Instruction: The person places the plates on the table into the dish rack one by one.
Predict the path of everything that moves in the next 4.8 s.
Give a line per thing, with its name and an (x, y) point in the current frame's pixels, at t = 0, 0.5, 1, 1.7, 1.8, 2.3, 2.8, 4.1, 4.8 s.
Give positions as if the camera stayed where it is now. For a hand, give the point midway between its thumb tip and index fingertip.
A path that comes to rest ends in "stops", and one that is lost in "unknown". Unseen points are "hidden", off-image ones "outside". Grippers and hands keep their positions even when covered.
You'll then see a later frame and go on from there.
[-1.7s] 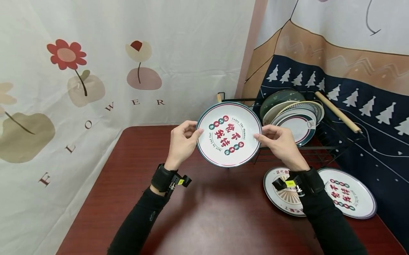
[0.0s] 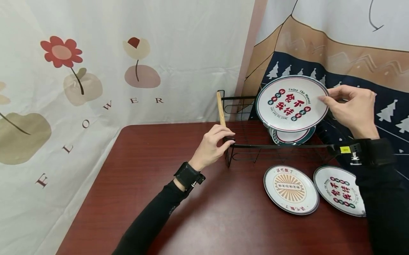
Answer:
white plate with red characters and red-green circles: (292, 103) (304, 109) (303, 119) (297, 126) (297, 127) (296, 131) stops
right hand: (326, 95) (331, 93) (317, 101) (307, 109) (306, 111) (304, 114) (304, 115) (304, 112) (312, 123)

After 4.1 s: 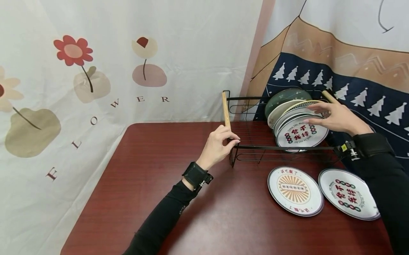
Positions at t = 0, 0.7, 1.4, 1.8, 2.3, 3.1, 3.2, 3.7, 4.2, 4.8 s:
white plate with orange sunburst pattern: (296, 191) (296, 191) (296, 191) (296, 191) (296, 191) (296, 192) (296, 192) (296, 191) (301, 182) (319, 138)
right hand: (310, 113) (318, 124) (315, 167) (311, 174) (306, 176) (306, 175) (306, 175) (308, 174) (319, 166) (348, 131)

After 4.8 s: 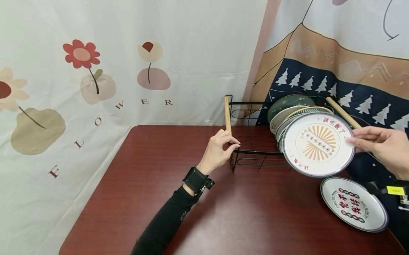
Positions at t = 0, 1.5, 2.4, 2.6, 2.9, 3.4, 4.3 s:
white plate with orange sunburst pattern: (318, 144) (325, 121) (315, 137) (314, 138) (311, 141) (307, 144) (304, 144)
right hand: (350, 137) (354, 104) (325, 122) (321, 125) (318, 129) (313, 131) (312, 130)

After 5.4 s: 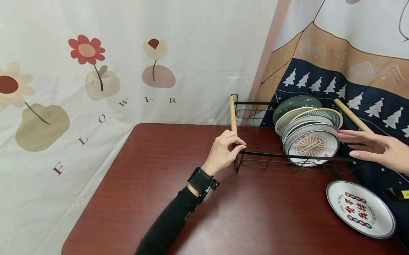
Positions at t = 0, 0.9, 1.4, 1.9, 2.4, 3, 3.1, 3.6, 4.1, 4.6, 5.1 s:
white plate with red characters and red-green circles: (360, 209) (360, 209) (360, 209) (357, 210) (355, 211) (335, 210) (332, 208) (323, 196) (323, 174) (333, 142) (335, 127)
right hand: (346, 141) (372, 166) (374, 187) (369, 193) (364, 195) (349, 196) (347, 195) (339, 185) (347, 167) (364, 138) (373, 116)

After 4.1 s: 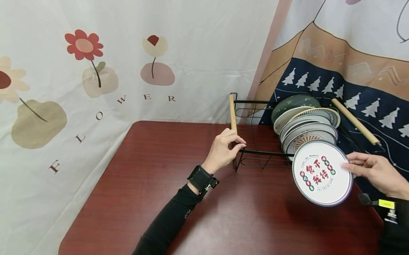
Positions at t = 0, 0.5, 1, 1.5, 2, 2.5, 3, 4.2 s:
white plate with red characters and red-green circles: (322, 173) (332, 142) (335, 127) (333, 125) (325, 133) (322, 141) (318, 148) (311, 152)
right hand: (345, 165) (362, 137) (371, 116) (359, 109) (348, 117) (334, 126) (328, 133) (318, 133)

